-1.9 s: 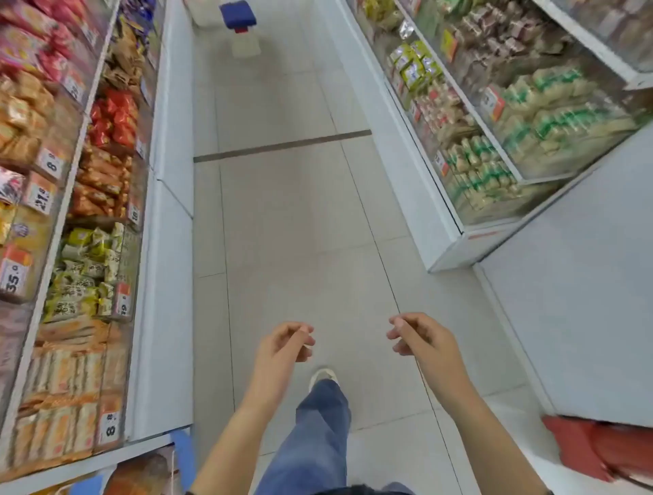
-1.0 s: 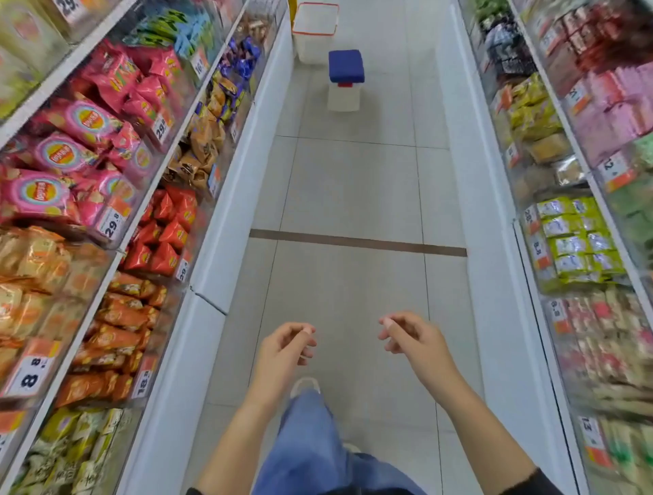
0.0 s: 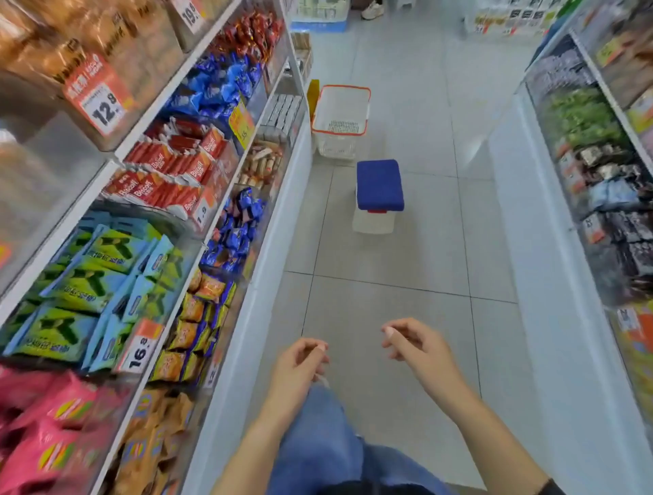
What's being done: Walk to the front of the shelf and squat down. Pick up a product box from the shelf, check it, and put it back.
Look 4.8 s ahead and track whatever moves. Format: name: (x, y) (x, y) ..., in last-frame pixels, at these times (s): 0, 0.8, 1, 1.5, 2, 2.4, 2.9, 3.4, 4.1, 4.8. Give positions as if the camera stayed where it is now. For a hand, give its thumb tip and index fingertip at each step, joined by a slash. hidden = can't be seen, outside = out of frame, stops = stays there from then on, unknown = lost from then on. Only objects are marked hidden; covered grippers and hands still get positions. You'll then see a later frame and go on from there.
left hand: (321, 351)/(328, 352) (321, 91)/(326, 91) (317, 78)/(320, 75) (292, 53)/(295, 50) (280, 51)/(282, 48) (297, 78)/(299, 73) (294, 128)/(291, 129) (295, 127)/(295, 125) (297, 116)/(296, 122) (307, 119)/(298, 121)
right hand: (386, 333)/(382, 335) (368, 91)/(364, 91) (355, 57)/(353, 59) (310, 32)/(308, 31) (299, 30)/(298, 29) (302, 61)/(302, 60) (299, 116)/(296, 113) (298, 115)/(294, 111) (301, 110)/(299, 109) (307, 112)/(304, 110)

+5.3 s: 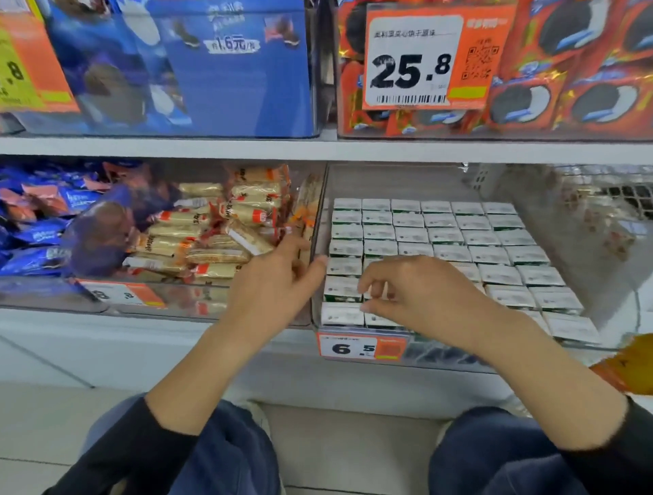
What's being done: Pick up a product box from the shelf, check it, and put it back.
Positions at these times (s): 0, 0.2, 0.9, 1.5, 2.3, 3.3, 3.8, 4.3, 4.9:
small blueberry juice carton: (343, 314) (338, 314) (348, 273) (408, 267) (411, 262) (426, 255) (394, 244) (407, 248) (407, 252)
left hand: (325, 253)/(310, 239) (324, 256)/(312, 242) (303, 236)/(307, 229) (403, 266)/(404, 263) (420, 279)/(401, 239) (420, 291)/(410, 240) (390, 261)/(394, 232) (384, 265)/(377, 212) (373, 270)/(377, 228)
right hand: (356, 300)/(352, 287) (337, 317)/(335, 295) (363, 251)/(366, 247) (430, 243)/(417, 245) (415, 269)/(414, 237) (401, 273)/(430, 227) (412, 262)/(399, 245) (408, 279)/(420, 243) (409, 282)/(423, 230)

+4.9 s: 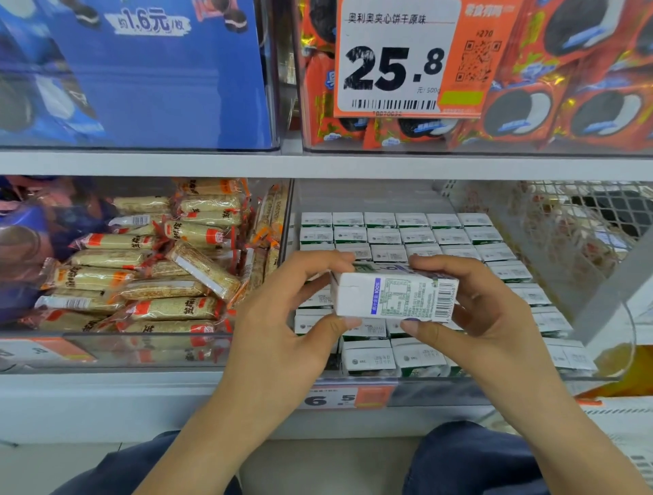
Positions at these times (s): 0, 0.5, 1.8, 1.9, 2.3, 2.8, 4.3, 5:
small blueberry juice carton: (396, 294) (404, 278) (376, 299) (383, 315) (325, 325) (309, 354) (302, 355) (302, 355)
small blueberry juice carton: (310, 320) (310, 320) (310, 320) (310, 320) (310, 320) (310, 320) (374, 312) (347, 303)
left hand: (354, 313)/(359, 267) (374, 317)/(360, 265) (385, 313)/(344, 255) (315, 267)/(306, 240) (289, 307)/(287, 270) (286, 307)/(288, 265) (378, 347)/(360, 275) (358, 333)/(341, 269)
right hand: (399, 329)/(412, 265) (432, 320)/(427, 273) (408, 324)/(397, 295) (406, 316)/(397, 287) (340, 326)/(340, 271) (303, 367)/(290, 334) (400, 278)/(392, 288) (403, 301)/(370, 260)

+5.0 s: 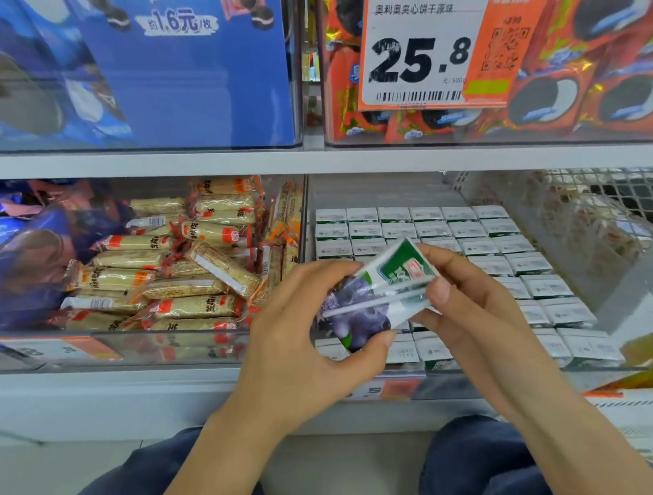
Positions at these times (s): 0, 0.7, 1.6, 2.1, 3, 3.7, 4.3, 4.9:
small blueberry juice carton: (377, 296) (398, 291) (375, 297) (377, 300) (391, 312) (391, 306) (384, 278) (361, 300)
left hand: (386, 326)/(366, 263) (393, 325)/(374, 239) (372, 355)/(349, 248) (364, 333)/(355, 263) (393, 360)/(376, 273) (385, 351)/(374, 271) (381, 308)/(354, 252) (382, 318)/(355, 253)
right hand: (437, 292)/(395, 253) (374, 331)/(385, 268) (393, 346)/(399, 261) (397, 333)/(407, 257) (391, 364)/(399, 253) (386, 351)/(393, 267) (458, 262)/(405, 273) (364, 327)/(362, 267)

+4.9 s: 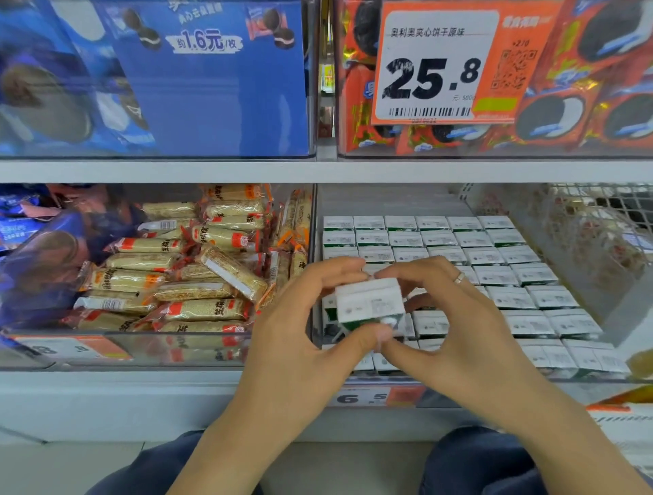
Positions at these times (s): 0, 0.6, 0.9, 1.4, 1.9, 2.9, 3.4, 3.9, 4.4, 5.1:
small blueberry juice carton: (369, 306) (353, 300) (346, 319) (346, 327) stops
small blueberry juice carton: hidden hidden (337, 296) (337, 296) (338, 296) (452, 285) (462, 287) (448, 284) (424, 291) (451, 293)
left hand: (391, 324)/(365, 260) (318, 301)/(313, 257) (319, 301)/(312, 255) (321, 294)/(313, 259) (321, 295)/(314, 260) (448, 314)/(425, 279) (455, 312)/(430, 277) (456, 317)/(423, 270) (439, 325)/(414, 256) (399, 325)/(425, 259)
right hand: (373, 333)/(372, 274) (354, 313)/(354, 265) (345, 331)/(337, 290) (338, 295)/(335, 278) (327, 303)/(329, 282) (499, 277)/(469, 256) (456, 291)/(457, 253) (442, 305)/(457, 243) (430, 323)/(433, 267) (452, 324)/(476, 247)

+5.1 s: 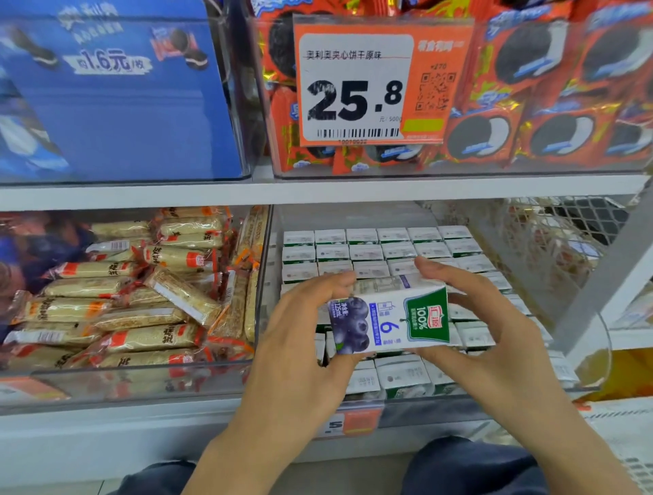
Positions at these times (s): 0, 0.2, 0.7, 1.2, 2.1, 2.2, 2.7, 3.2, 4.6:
small blueberry juice carton: (390, 316) (393, 315) (390, 313) (361, 289) (305, 297) (305, 301) (296, 315) (299, 320) (287, 324)
small blueberry juice carton: (294, 292) (294, 292) (294, 292) (294, 292) (294, 292) (294, 292) (294, 292) (294, 292) (359, 295)
left hand: (351, 346)/(364, 282) (365, 345)/(364, 284) (386, 340)/(376, 287) (274, 308)/(257, 269) (264, 313)/(273, 308) (265, 314)/(272, 304) (265, 315)/(272, 302) (264, 319)/(269, 294) (256, 293)/(253, 262)
right hand: (402, 343)/(416, 266) (401, 345)/(420, 264) (409, 312)/(409, 280) (387, 286)/(390, 271) (289, 308)/(309, 268) (286, 318)/(300, 275) (284, 324)/(279, 291) (301, 318)/(297, 302) (372, 269)/(377, 264)

